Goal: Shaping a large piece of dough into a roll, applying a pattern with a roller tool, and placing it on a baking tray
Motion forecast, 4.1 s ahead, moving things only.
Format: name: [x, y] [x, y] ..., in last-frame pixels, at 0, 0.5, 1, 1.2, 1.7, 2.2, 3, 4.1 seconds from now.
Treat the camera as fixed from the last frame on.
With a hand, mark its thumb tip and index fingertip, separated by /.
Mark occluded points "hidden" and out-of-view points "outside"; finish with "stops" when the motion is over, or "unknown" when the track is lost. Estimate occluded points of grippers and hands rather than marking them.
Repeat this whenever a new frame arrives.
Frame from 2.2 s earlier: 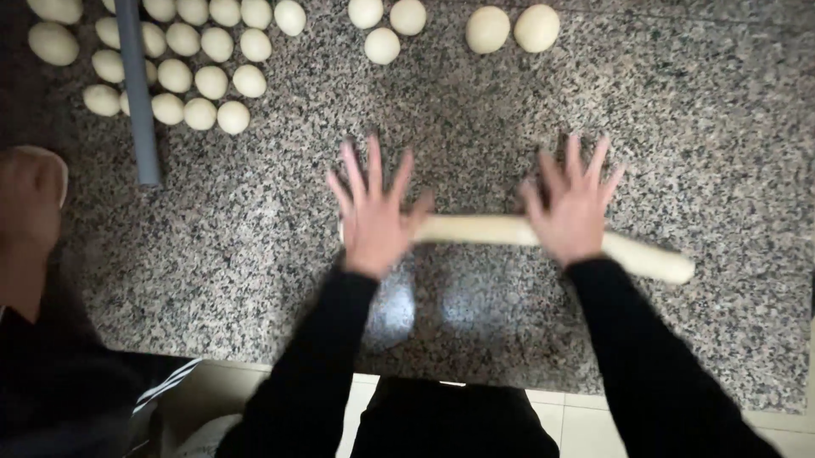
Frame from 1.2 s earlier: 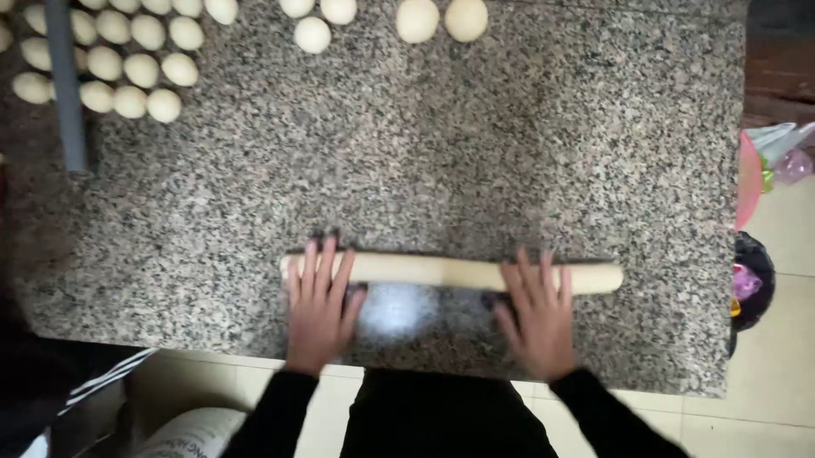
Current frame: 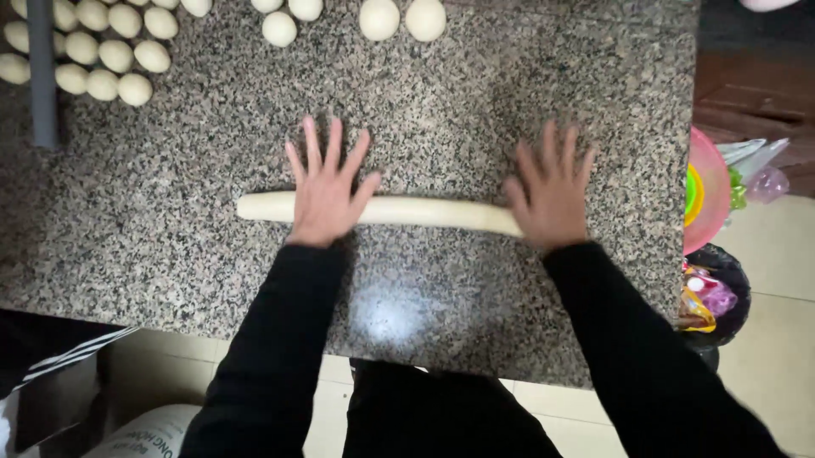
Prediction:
long dough roll: [407, 211] [402, 282] [397, 268] [397, 263] [388, 276] [381, 246] [369, 259] [395, 220]
left hand: [378, 171]/[367, 129] [426, 328]/[419, 281] [365, 289]/[359, 244] [347, 269]/[341, 221] [315, 310]/[309, 268] [300, 234]/[302, 191] [291, 270]/[290, 229] [427, 188]/[409, 144]
right hand: [505, 177]/[518, 139] [420, 324]/[425, 282] [439, 292]/[443, 251] [449, 267]/[457, 225] [448, 303]/[466, 264] [462, 251]/[486, 213] [340, 278]/[344, 235] [494, 180]/[501, 143]

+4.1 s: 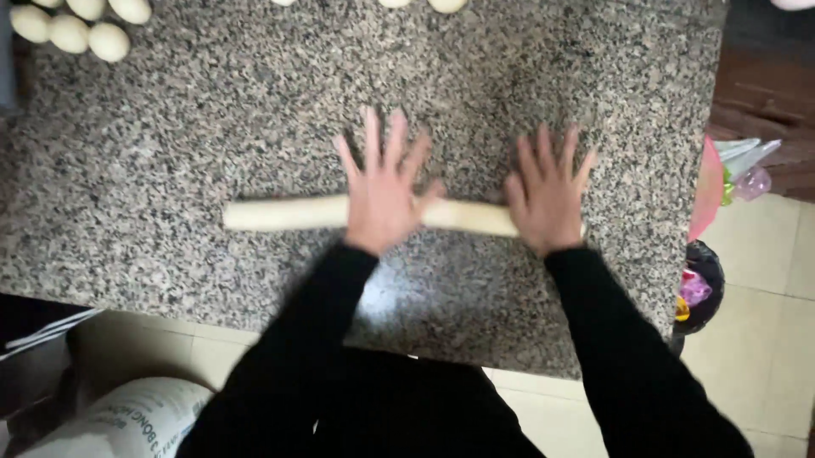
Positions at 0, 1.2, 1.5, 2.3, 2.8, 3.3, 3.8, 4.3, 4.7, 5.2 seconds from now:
long dough roll: [405, 211] [398, 250] [405, 183] [398, 192] [399, 234] [401, 258] [411, 233] [416, 206] [405, 254] [404, 235]
left hand: [442, 180]/[425, 131] [396, 321]/[393, 273] [363, 154]/[348, 95] [299, 157]/[292, 113] [415, 263]/[400, 214] [378, 292]/[365, 247] [371, 239]/[365, 196] [495, 184]/[473, 138] [454, 313]/[453, 268] [419, 254]/[417, 209]
right hand: [511, 175]/[521, 136] [426, 314]/[430, 274] [444, 139]/[463, 98] [464, 172]/[473, 132] [409, 260]/[405, 216] [454, 310]/[457, 267] [506, 253]/[507, 216] [528, 159]/[547, 120] [482, 317]/[504, 272] [494, 249]/[502, 213]

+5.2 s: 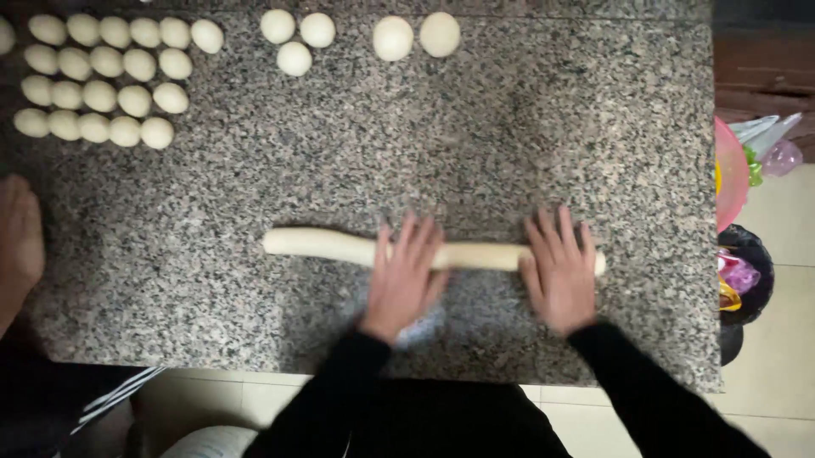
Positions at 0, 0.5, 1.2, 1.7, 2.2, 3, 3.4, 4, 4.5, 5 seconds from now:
long dough roll: [434, 254] [422, 228] [418, 208] [418, 244] [432, 275] [435, 268] [442, 228] [440, 250] [437, 276] [437, 245]
left hand: [451, 271]/[443, 229] [353, 191]/[322, 136] [312, 164]/[289, 124] [320, 228]/[304, 189] [367, 301]/[348, 265] [506, 329]/[503, 285] [499, 210]/[474, 171] [408, 246]/[383, 199] [356, 309]/[344, 272] [339, 250]/[334, 213]
right hand: [522, 257]/[524, 222] [398, 188]/[414, 142] [420, 149]/[442, 106] [421, 222]/[429, 177] [458, 320]/[459, 279] [523, 327]/[529, 285] [544, 206]/[558, 158] [455, 245]/[451, 200] [460, 314]/[472, 267] [483, 241]/[491, 202]

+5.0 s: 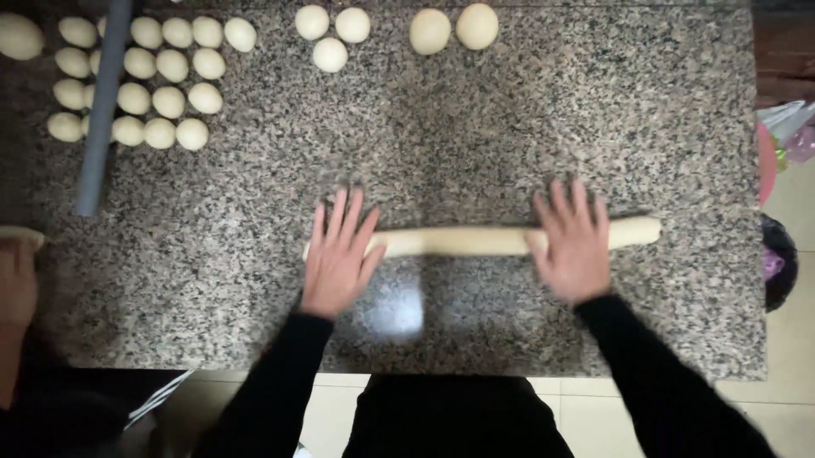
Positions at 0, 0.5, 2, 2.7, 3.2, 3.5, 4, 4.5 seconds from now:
long dough roll: [483, 240] [485, 240] [470, 277] [461, 247] [478, 251] [483, 249] stops
left hand: [385, 247]/[378, 210] [524, 231]/[502, 184] [366, 295]/[372, 259] [340, 254]/[338, 224] [328, 262]/[304, 208] [443, 260]/[443, 217] [421, 293]/[421, 253] [371, 260]/[360, 223]
right hand: [528, 235]/[535, 195] [571, 211]/[588, 163] [583, 301]/[583, 273] [589, 279]/[596, 250] [618, 279]/[628, 247] [633, 273]/[633, 240] [635, 274]/[634, 236] [575, 272]/[599, 213]

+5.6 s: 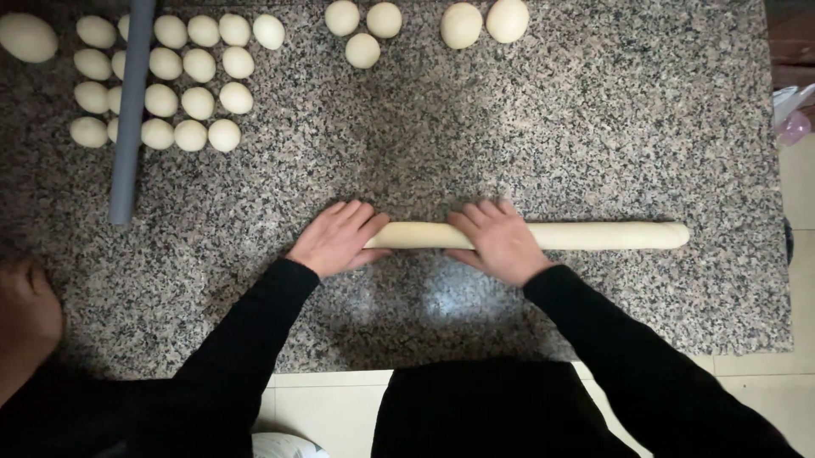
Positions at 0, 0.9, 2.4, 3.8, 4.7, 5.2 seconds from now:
long dough roll: [509, 235] [516, 238] [543, 240] [532, 236] [537, 248] [544, 245]
white spiked dough roller: outside outside outside outside [377, 260] [383, 246]
left hand: [389, 255]/[381, 221] [423, 267]/[419, 207] [398, 244]/[380, 217] [252, 32]/outside [345, 275]/[341, 285] [356, 260]/[346, 269]
right hand: [446, 255]/[449, 222] [656, 257]/[668, 224] [486, 201]/[487, 158] [444, 198]/[448, 161] [486, 259]/[485, 218] [485, 262]/[489, 214]

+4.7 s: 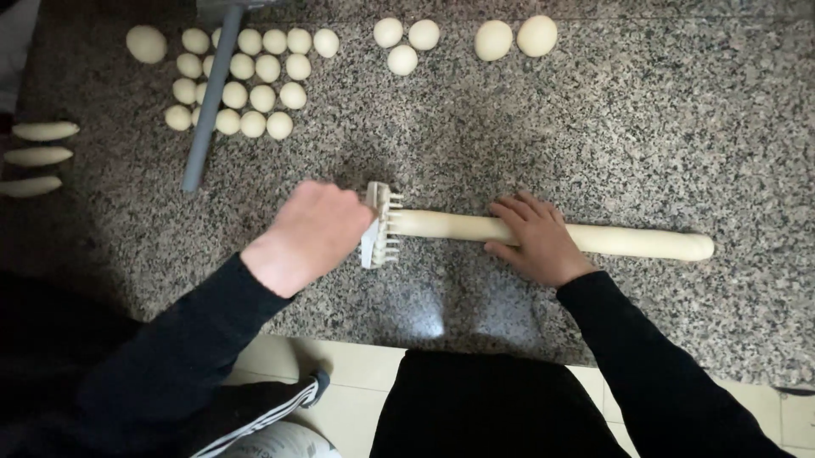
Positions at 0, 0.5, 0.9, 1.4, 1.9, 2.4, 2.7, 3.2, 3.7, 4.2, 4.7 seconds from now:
long dough roll: [535, 234] [540, 230] [542, 230] [552, 231] [558, 235] [566, 235] [563, 232] [599, 235] [621, 238] [648, 239] [659, 237]
white spiked dough roller: [377, 225] [381, 206] [399, 217] [476, 191] [534, 207] [562, 241] [642, 207] [696, 227] [714, 254] [773, 260] [807, 254]
left hand: [343, 226]/[340, 237] [352, 212]/[344, 221] [372, 217]/[367, 228] [430, 198]/[421, 207] [481, 225]/[466, 239] [521, 229]/[518, 242] [585, 230]/[551, 234] [631, 227]/[619, 251] [659, 231]/[651, 248] [712, 236]/[703, 252] [749, 223]/[732, 242]
right hand: [484, 242]/[489, 206] [484, 245]/[492, 201] [490, 245]/[500, 206] [540, 249]/[550, 215] [565, 258]/[575, 219] [597, 258]/[600, 217] [626, 264]/[638, 215] [683, 262]/[707, 215] [688, 263]/[710, 217] [696, 263]/[714, 219] [676, 275]/[708, 218]

